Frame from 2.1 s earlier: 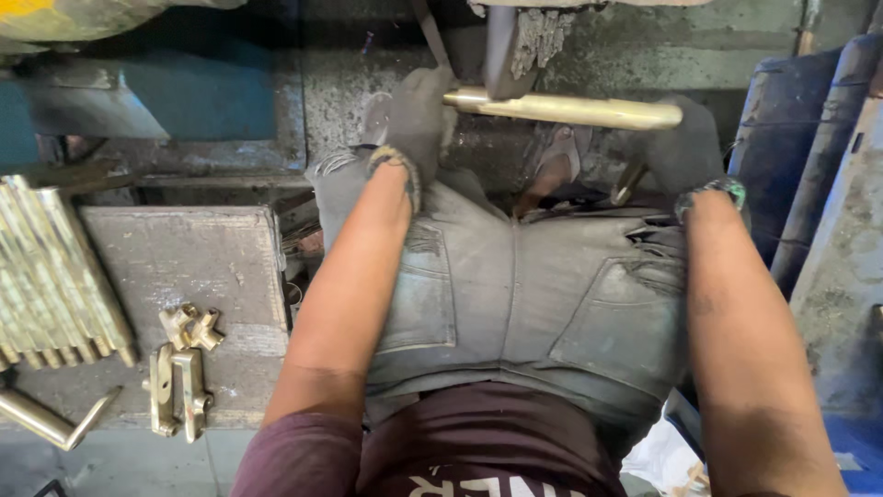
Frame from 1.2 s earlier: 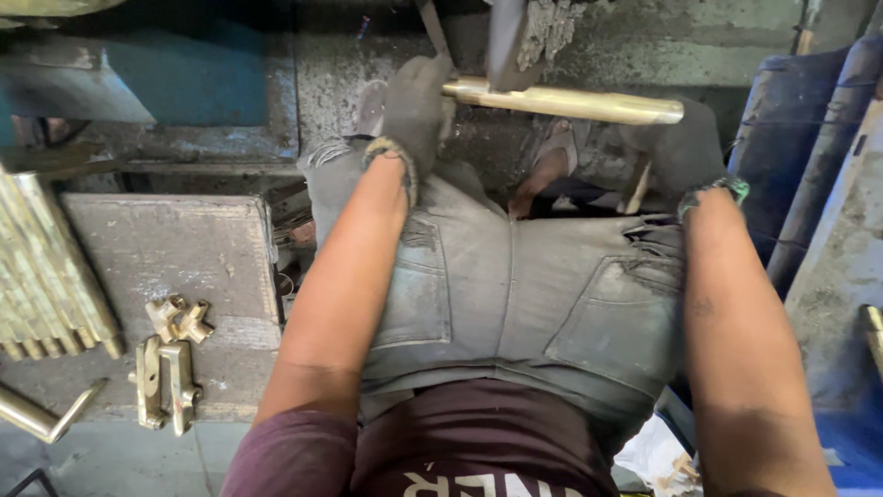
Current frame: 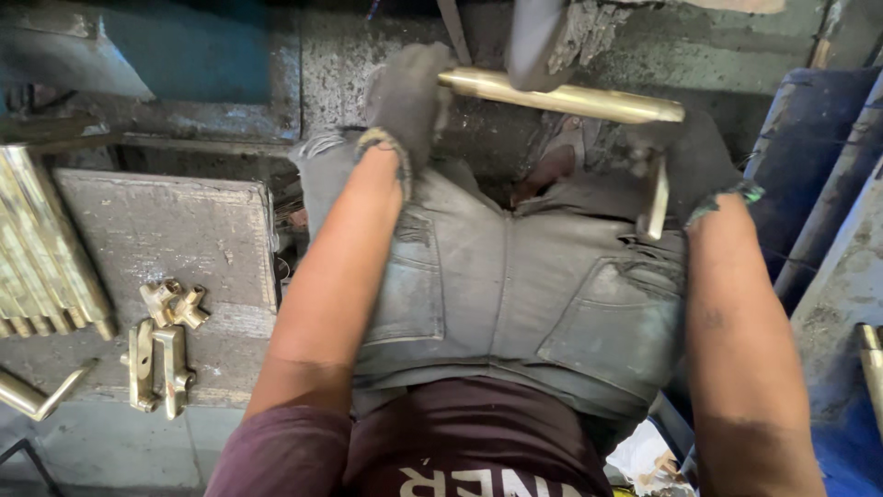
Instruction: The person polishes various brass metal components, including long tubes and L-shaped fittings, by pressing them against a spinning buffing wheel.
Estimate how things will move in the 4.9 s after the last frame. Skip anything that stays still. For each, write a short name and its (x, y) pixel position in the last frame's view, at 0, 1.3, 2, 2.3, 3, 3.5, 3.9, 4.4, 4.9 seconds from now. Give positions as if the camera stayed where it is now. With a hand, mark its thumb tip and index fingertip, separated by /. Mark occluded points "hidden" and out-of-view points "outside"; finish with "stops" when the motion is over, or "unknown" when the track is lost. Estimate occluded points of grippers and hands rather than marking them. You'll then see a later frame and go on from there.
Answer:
L-shaped brass tube fitting: (566, 98) (524, 90) (529, 99) (582, 97) (538, 93) (501, 81) (622, 113) (619, 115) (616, 162)
left hand: (442, 68)/(450, 88) (389, 52)/(398, 63) (354, 66)/(378, 74) (451, 61)/(463, 82) (410, 44)/(414, 66) (356, 42)/(376, 62) (479, 40)/(494, 77) (494, 58)/(500, 79) (434, 81)/(453, 94)
right hand: (641, 126)/(634, 124) (613, 109)/(605, 120) (621, 129)/(618, 107) (662, 122)/(661, 120) (624, 123)/(628, 133) (582, 102)/(578, 107) (705, 157)/(694, 133) (705, 144)/(713, 146) (682, 192)/(725, 178)

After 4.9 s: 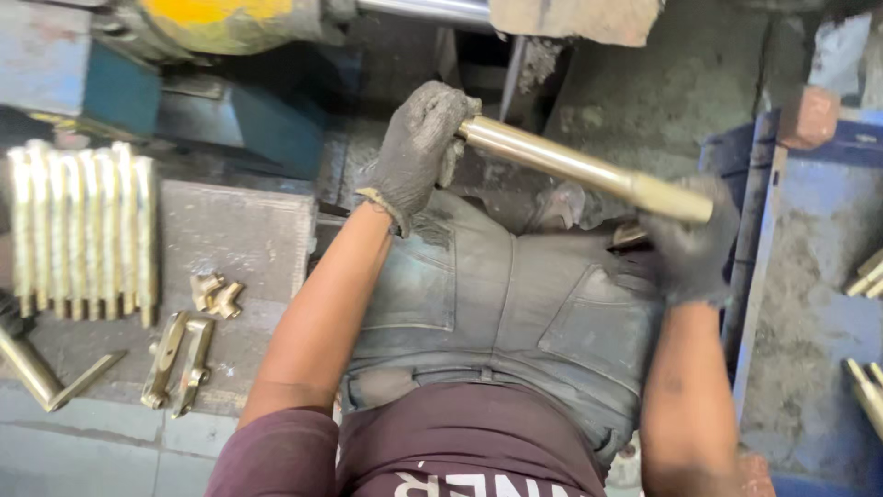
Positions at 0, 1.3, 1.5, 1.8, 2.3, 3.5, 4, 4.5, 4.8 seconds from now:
L-shaped brass tube fitting: (586, 168) (474, 164) (473, 154) (505, 149) (539, 147) (499, 146) (510, 133) (577, 169) (610, 167)
reddish-brown polishing compound bar: (808, 117) (808, 117) (755, 42) (701, 116) (513, 145) (767, 66) (821, 83) stops
left hand: (461, 95)/(472, 111) (350, 145)/(365, 157) (378, 156)/(375, 140) (430, 147)/(435, 128) (466, 124)/(467, 143) (424, 124)/(423, 144) (414, 139)/(428, 133) (458, 120)/(480, 141) (500, 107)/(510, 141)
right hand: (640, 203)/(671, 193) (611, 157)/(641, 109) (716, 42)/(789, 34) (644, 138)/(693, 104) (493, 163)/(501, 166) (719, 68)/(802, 53) (605, 154)/(655, 86) (645, 171)/(650, 154) (679, 163)/(695, 153)

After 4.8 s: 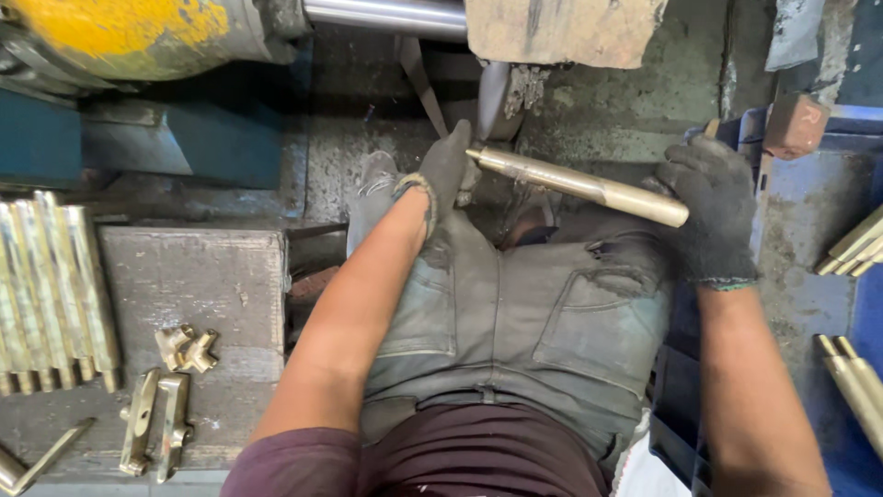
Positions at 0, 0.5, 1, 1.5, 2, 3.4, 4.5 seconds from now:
L-shaped brass tube fitting: (579, 185) (585, 173) (587, 167) (589, 171) (572, 162) (570, 248) (570, 165)
left hand: (465, 119)/(477, 153) (468, 113)/(486, 136) (469, 106)/(485, 132) (473, 108)/(487, 135) (470, 108)/(479, 141) (467, 126)/(486, 153) (464, 109)/(477, 136)
right hand: (647, 184)/(663, 175) (652, 181)/(670, 176) (633, 203)/(661, 183) (635, 214)/(629, 211) (653, 170)/(654, 185) (635, 305)/(648, 276) (600, 200)/(627, 194)

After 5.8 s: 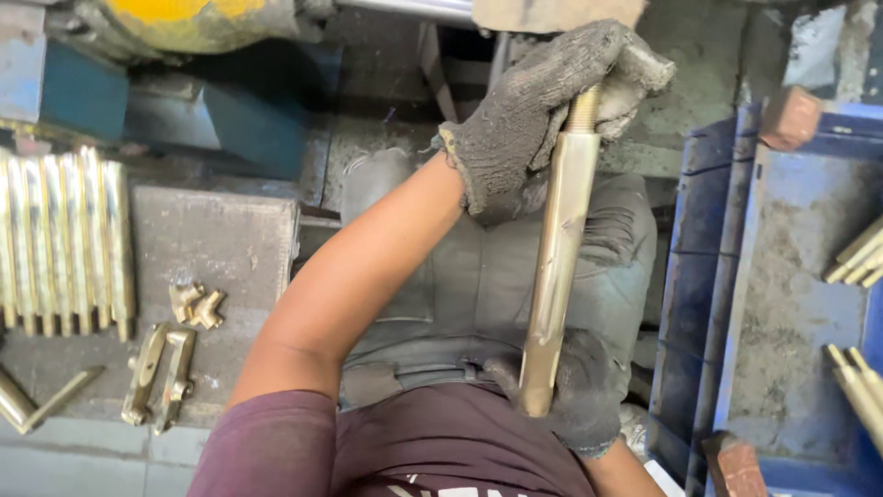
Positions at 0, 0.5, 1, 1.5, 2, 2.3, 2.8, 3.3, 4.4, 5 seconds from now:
L-shaped brass tube fitting: (560, 251) (553, 255) (530, 183) (534, 170) (527, 162) (527, 166) (542, 161) (554, 155) (531, 150) (548, 155)
left hand: (606, 41)/(648, 89) (594, 49)/(642, 98) (401, 112)/(435, 131) (416, 112)/(434, 124) (405, 119)/(431, 123) (400, 119)/(428, 131) (424, 115)/(445, 134) (448, 109)/(463, 130) (424, 102)/(442, 122) (442, 104)/(460, 126)
right hand: (494, 358)/(537, 347) (504, 361)/(540, 357) (615, 189)/(619, 189) (609, 168)/(624, 159) (607, 157)/(618, 144) (606, 159)/(625, 147) (617, 156)/(625, 147) (627, 157)/(627, 153) (594, 164)/(605, 155) (615, 157)/(626, 153)

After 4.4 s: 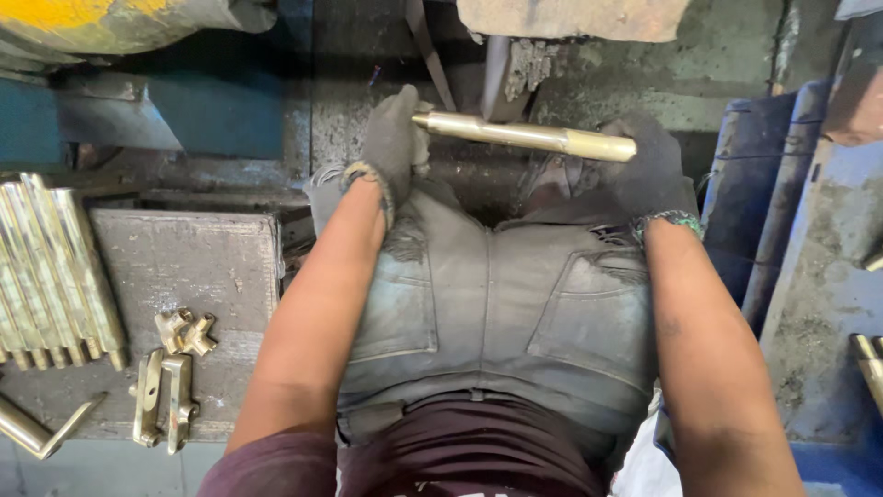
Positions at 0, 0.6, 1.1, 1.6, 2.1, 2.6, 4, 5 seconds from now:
L-shaped brass tube fitting: (527, 135) (546, 141) (550, 133) (547, 129) (557, 128) (539, 133) (513, 136) (497, 141)
left hand: (409, 88)/(429, 108) (427, 90)/(449, 112) (433, 101)/(445, 116) (431, 89)/(447, 105) (414, 78)/(441, 97) (418, 86)/(434, 106) (396, 88)/(411, 104) (372, 89)/(389, 109)
right hand: (597, 147)/(609, 136) (620, 139)/(632, 135) (628, 146)/(637, 137) (613, 152)/(605, 143) (636, 132)/(651, 124) (607, 155)/(625, 140) (582, 154)/(591, 146) (555, 167)/(570, 156)

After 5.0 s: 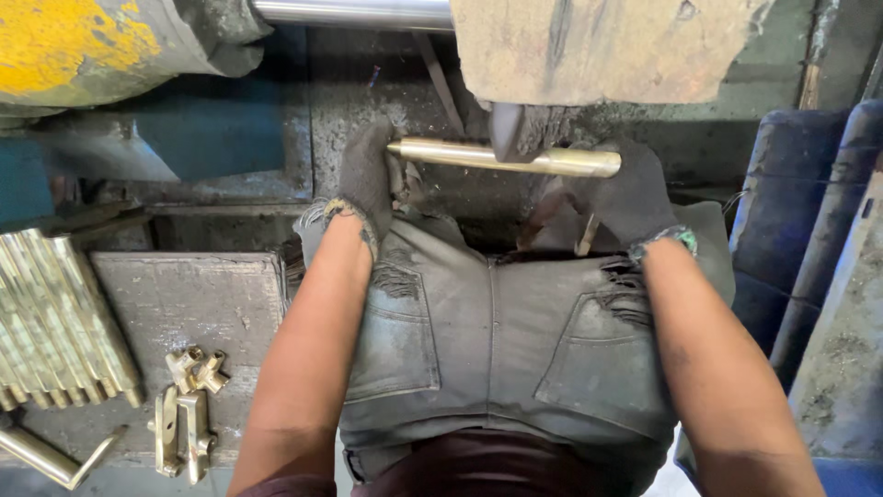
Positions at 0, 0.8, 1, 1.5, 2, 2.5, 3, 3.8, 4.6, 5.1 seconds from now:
L-shaped brass tube fitting: (506, 159) (495, 154) (492, 155) (490, 149) (512, 280) (551, 331) (561, 341) (564, 351) (579, 177) (571, 165)
left hand: (382, 118)/(399, 136) (368, 113)/(390, 128) (366, 116)/(383, 129) (365, 113)/(385, 129) (388, 147)/(422, 126) (570, 123)/(614, 131) (592, 135)/(662, 150) (568, 159)/(645, 155) (455, 139)/(471, 156) (457, 132)/(474, 148)
right hand: (567, 181)/(583, 169) (571, 156)/(582, 150) (563, 174)/(582, 149) (555, 172)/(557, 173) (547, 364)/(572, 339) (512, 428)/(545, 429) (517, 432)/(548, 422) (534, 430)/(547, 421) (661, 186)/(671, 174) (638, 186)/(638, 177)

